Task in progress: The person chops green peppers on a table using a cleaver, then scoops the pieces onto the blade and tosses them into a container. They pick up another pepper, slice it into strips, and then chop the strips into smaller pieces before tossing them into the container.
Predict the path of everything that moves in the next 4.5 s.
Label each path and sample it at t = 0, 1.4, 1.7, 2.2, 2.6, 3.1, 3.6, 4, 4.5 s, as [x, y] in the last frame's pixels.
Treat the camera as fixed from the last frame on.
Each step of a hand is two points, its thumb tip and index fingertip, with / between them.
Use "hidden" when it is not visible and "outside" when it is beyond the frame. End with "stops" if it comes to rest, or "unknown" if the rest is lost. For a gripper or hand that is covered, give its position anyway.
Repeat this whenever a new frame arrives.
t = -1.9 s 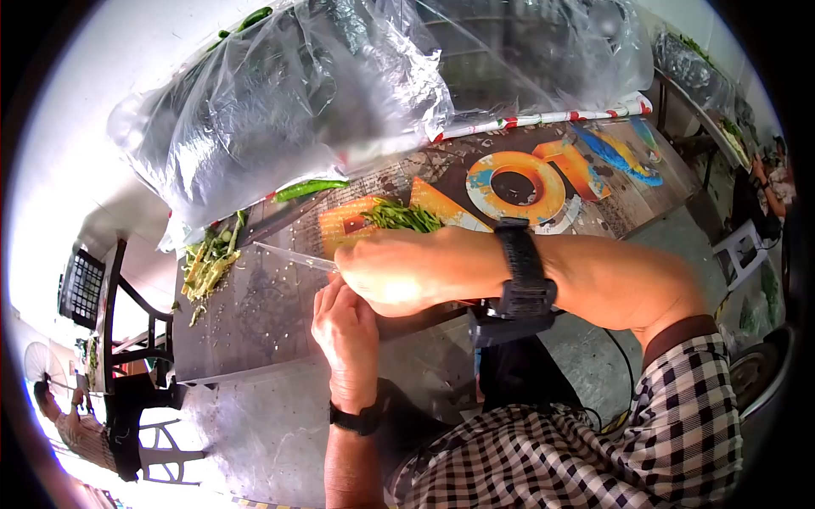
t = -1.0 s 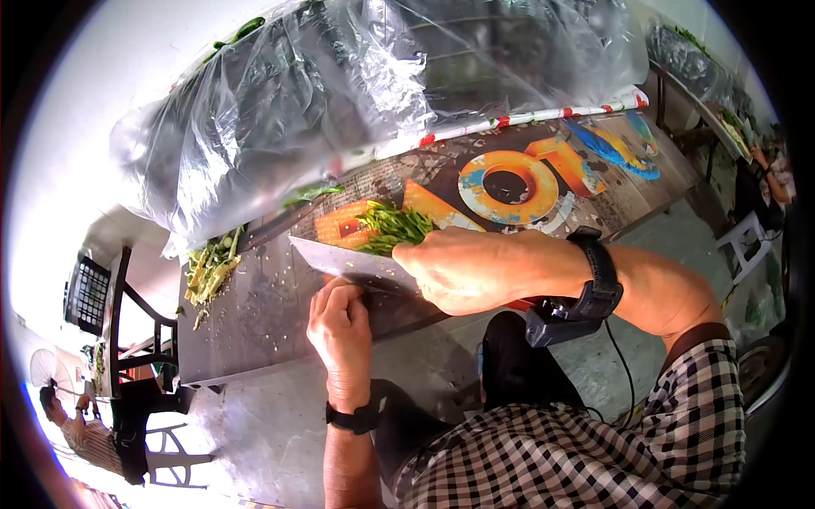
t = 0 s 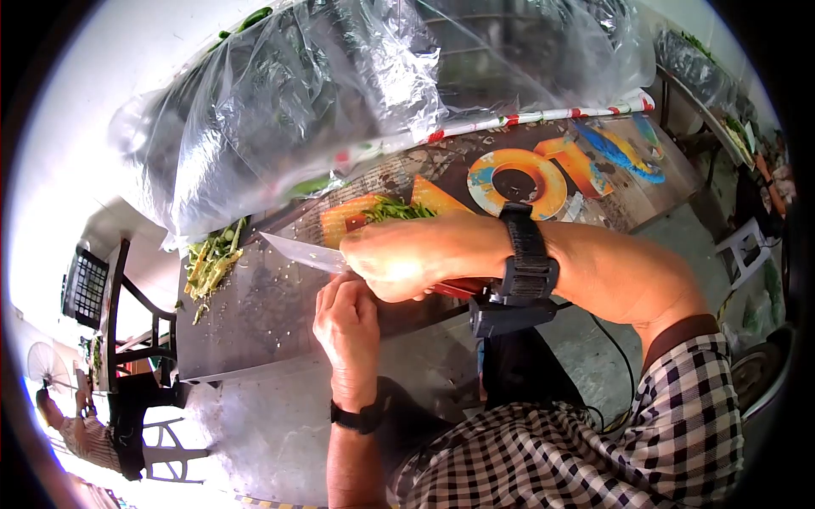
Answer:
cleaver with red handle: [321, 257] [356, 263] [354, 265] [342, 266] [329, 264] [327, 265] [376, 251] [364, 268] [351, 270]
left hand: [360, 295]/[364, 287] [355, 300]/[359, 290] [353, 299]/[357, 292] [354, 299]/[356, 290] [355, 297]/[356, 289] [359, 301]/[362, 292] [346, 305]/[347, 299] [355, 303]/[354, 294] [356, 306]/[357, 293]
right hand: [384, 277]/[387, 273] [431, 284]/[433, 281] [426, 286]/[433, 276] [420, 292]/[426, 286] [403, 283]/[413, 287] [399, 292]/[407, 293] [438, 269]/[443, 266] [426, 284]/[430, 276] [423, 289]/[426, 286]

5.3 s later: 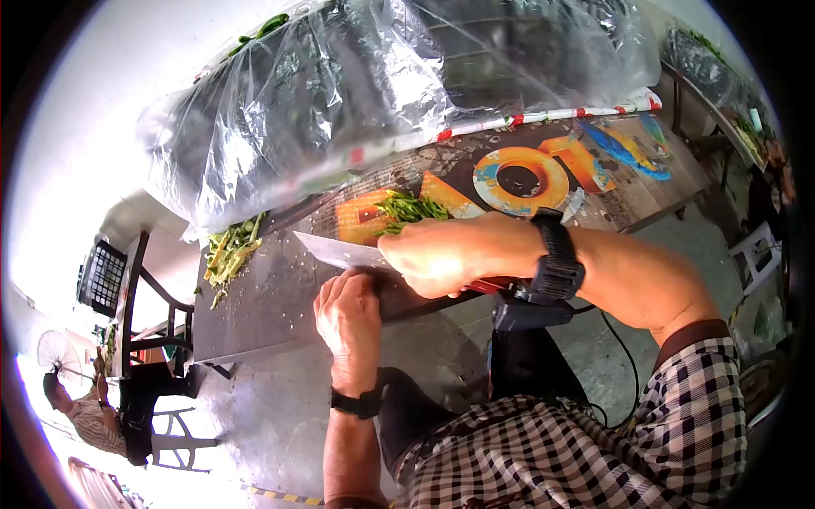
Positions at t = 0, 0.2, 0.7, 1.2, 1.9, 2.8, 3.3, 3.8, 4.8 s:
cleaver with red handle: [354, 255] [374, 247] [368, 255] [360, 256] [386, 211] [503, 183] [533, 194] [462, 200] [431, 229]
pile of sliced green pepper: [411, 210] [411, 210] [411, 210] [411, 210] [411, 210] [411, 210] [411, 210] [428, 214] [415, 220]
left hand: [366, 287]/[368, 281] [365, 288]/[366, 282] [362, 287]/[364, 281] [365, 288]/[365, 282] [343, 289]/[342, 281] [357, 291]/[354, 281] [411, 286]/[369, 232] [405, 205]/[390, 168] [392, 177]/[379, 172]
right hand: [415, 271]/[416, 265] [428, 266]/[433, 262] [428, 273]/[432, 264] [424, 270]/[426, 261] [425, 224]/[419, 223] [543, 199]/[536, 200] [549, 209]/[544, 205] [485, 213]/[484, 219] [432, 241]/[420, 235]

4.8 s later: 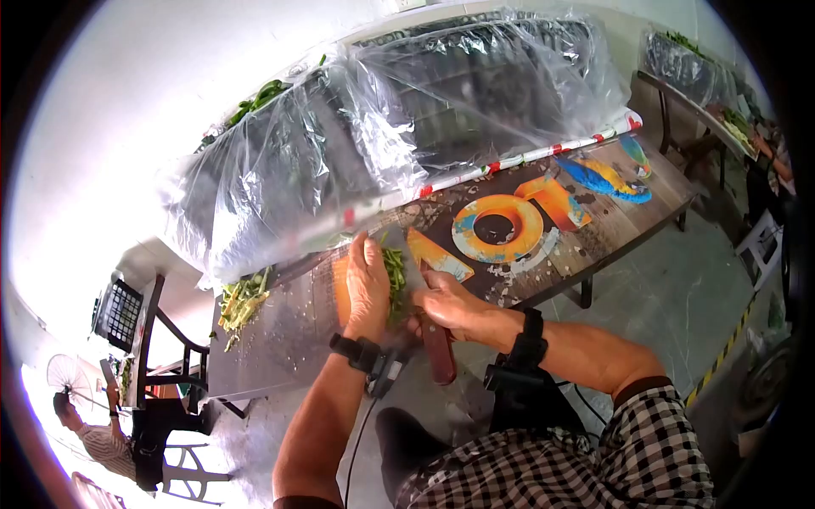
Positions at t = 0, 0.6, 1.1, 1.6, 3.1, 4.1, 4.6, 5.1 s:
cleaver with red handle: [410, 282] [434, 282] [469, 291] [466, 297] [504, 286] outside outside [490, 197]
pile of sliced green pepper: [393, 276] [411, 266] [451, 278] [443, 285] [482, 275] outside hidden hidden
left hand: [372, 239]/[365, 233] [337, 246]/[344, 238] [367, 290]/[370, 284] [367, 261]/[372, 254] [360, 300]/[365, 295] [352, 329]/[353, 323] stops
right hand: [410, 293]/[402, 287] [444, 287]/[442, 287] [489, 299]/[483, 299] [481, 306]/[473, 307] [536, 298]/[519, 300] outside outside [542, 206]/[524, 190]

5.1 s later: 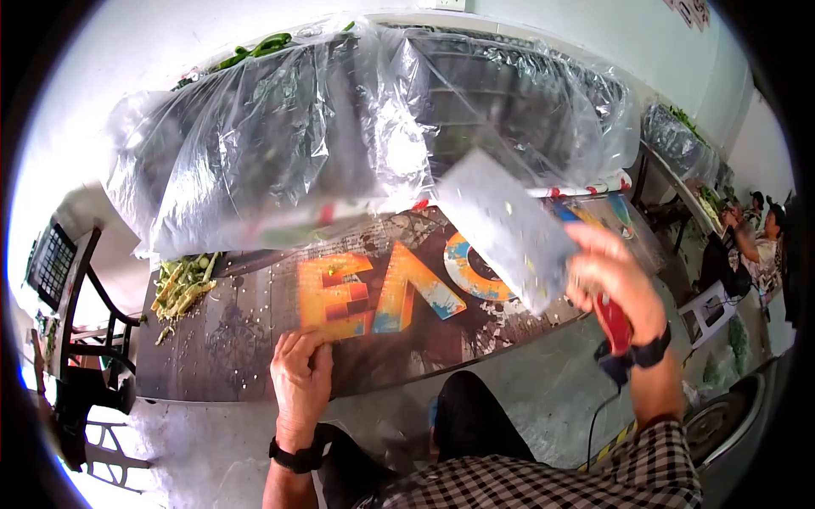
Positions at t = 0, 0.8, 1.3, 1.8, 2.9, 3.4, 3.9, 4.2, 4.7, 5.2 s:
cleaver with red handle: [520, 237] [513, 296] [313, 304] [281, 300] [476, 272] [479, 276] [475, 278] [448, 282] [350, 312] [338, 311]
long green pepper: hidden hidden [226, 274] [226, 274] [322, 241] [294, 314] [350, 354] [350, 364] [325, 358] [324, 351]
left hand: [323, 347]/[326, 341] [325, 349]/[325, 340] [307, 397]/[308, 392] [264, 388]/[265, 379] [304, 243]/[313, 233] [277, 349]/[269, 347] [306, 369]/[314, 337] [309, 381]/[322, 354] stops
right hand: [576, 262]/[552, 238] [539, 325]/[525, 306] [336, 322]/[331, 311] [315, 310]/[300, 292] [515, 315]/[500, 285] [516, 312]/[502, 282] [515, 312]/[500, 281] [504, 313]/[484, 279] [408, 323]/[376, 296] [400, 330]/[383, 309]

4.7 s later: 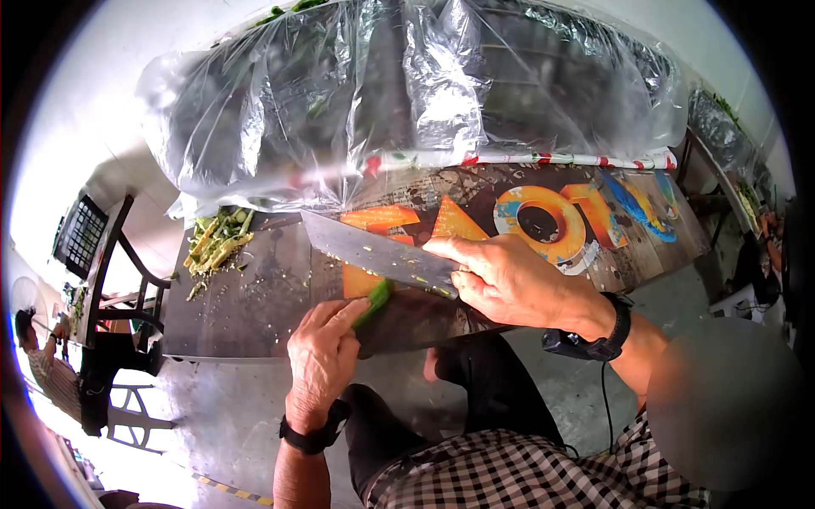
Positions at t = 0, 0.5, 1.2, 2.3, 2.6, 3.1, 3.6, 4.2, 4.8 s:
cleaver with red handle: [397, 261] [384, 261] [332, 258] [531, 226] [531, 226] [528, 229] [533, 224] stops
long green pepper: [372, 304] [371, 297] [378, 305] [259, 280] [312, 294] [452, 324] [445, 312] [432, 315] [448, 295]
left hand: [348, 333]/[364, 303] [350, 338]/[367, 308] [344, 332]/[359, 306] [240, 289]/[241, 278] [285, 296]/[283, 264] [393, 301]/[390, 273] [394, 288]/[393, 252] [395, 298]/[375, 258] [394, 287]/[365, 249]
right hand: [459, 276]/[427, 246] [450, 283]/[433, 261] [387, 265]/[376, 261] [564, 260]/[550, 230] stops

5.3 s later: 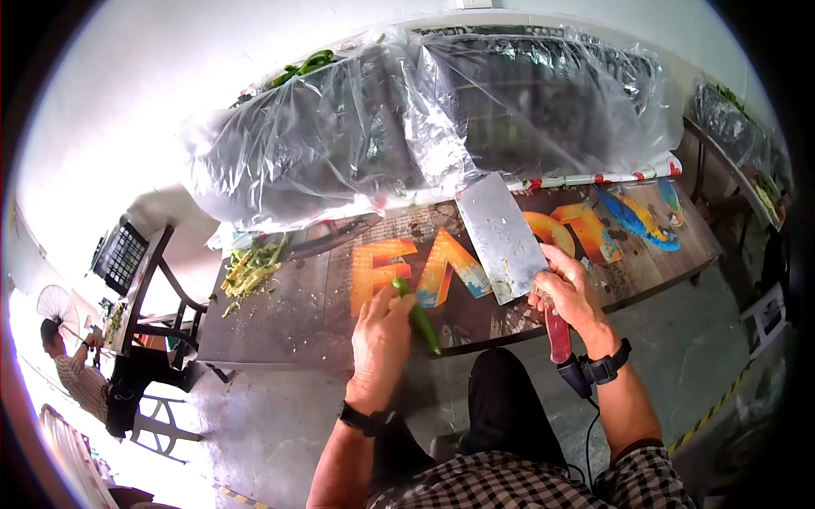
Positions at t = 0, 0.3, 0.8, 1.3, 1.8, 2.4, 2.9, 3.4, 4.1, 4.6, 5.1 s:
cleaver with red handle: [507, 244] [506, 244] [507, 244] [492, 267] [393, 284] [394, 282] [387, 277] [380, 271] [370, 271] [373, 281] [406, 292]
long green pepper: [419, 316] [423, 316] [426, 308] [437, 307] [384, 309] stops
left hand: [404, 316]/[411, 297] [415, 314]/[413, 292] [417, 301]/[418, 296] [429, 319]/[436, 295] [379, 316]/[378, 305] [374, 319]/[374, 311] stops
right hand: [539, 275]/[527, 250] [540, 274]/[528, 249] [541, 278]/[528, 250] [533, 290]/[514, 270] [430, 293]/[414, 281] [433, 288]/[417, 276] [424, 277]/[406, 267] [413, 264]/[399, 262] [402, 259]/[402, 264] [404, 274]/[402, 277] [447, 290]/[444, 284]

